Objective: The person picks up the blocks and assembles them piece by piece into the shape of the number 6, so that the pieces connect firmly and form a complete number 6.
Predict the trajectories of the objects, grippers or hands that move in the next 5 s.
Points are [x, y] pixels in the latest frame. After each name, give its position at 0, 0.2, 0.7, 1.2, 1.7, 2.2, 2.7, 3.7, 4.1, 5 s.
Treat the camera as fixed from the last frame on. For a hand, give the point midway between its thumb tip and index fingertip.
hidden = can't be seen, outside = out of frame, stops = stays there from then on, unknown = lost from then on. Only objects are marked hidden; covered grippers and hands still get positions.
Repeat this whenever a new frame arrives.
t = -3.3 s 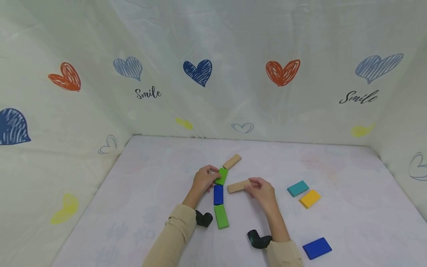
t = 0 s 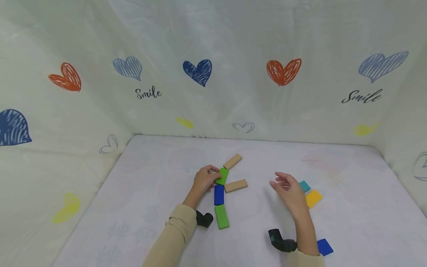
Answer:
teal block: [304, 186] [302, 187] [299, 188] [300, 188] [299, 189] [297, 187] [296, 186] [293, 183] [284, 183] [267, 186]
right hand: [273, 179] [286, 180] [302, 186] [303, 190] [302, 190] [301, 189] [299, 187] [297, 181] [288, 182] [271, 186]

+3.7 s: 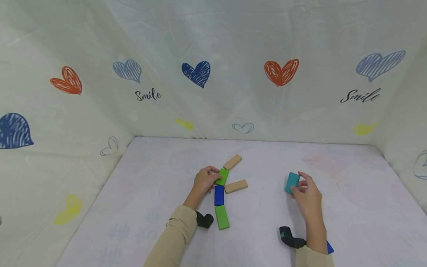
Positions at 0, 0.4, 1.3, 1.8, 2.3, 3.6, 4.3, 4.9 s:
teal block: [292, 183] [284, 183] [266, 187] [264, 186] [260, 187] stops
right hand: [297, 181] [288, 182] [271, 187] [265, 189] [260, 189] stops

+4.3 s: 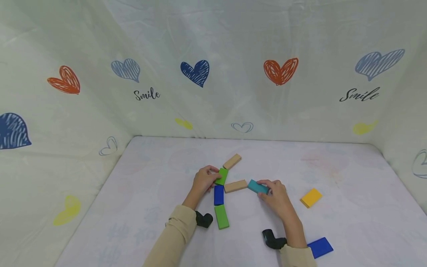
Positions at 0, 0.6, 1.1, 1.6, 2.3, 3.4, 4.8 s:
yellow block: [311, 198] [311, 198] [311, 198] [311, 198] [311, 198] [311, 198] [297, 200]
right hand: [258, 190] [258, 190] [258, 189] [258, 191] [281, 184] [313, 198] [297, 203]

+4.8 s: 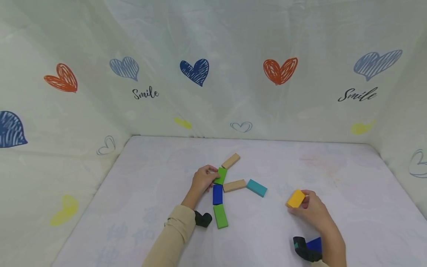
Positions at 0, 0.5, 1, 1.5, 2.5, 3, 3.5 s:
yellow block: [296, 200] [276, 203] [267, 206] stops
right hand: [296, 202] [276, 207] [267, 211] [264, 213] [264, 211] stops

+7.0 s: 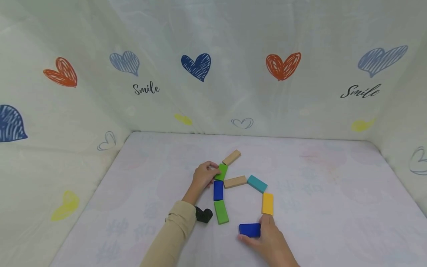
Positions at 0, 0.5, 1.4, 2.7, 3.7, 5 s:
dark blue block: [251, 230] [239, 230] [241, 225] hidden [240, 226] [243, 223]
right hand: [249, 233] [238, 233] [239, 229] [220, 219] [234, 229] [239, 228]

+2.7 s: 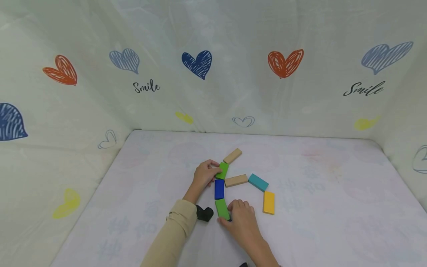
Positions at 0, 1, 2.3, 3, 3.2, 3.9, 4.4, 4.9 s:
right hand: [221, 218] [235, 228] [241, 228] [241, 225] [245, 218] [271, 190] [270, 199] [267, 201]

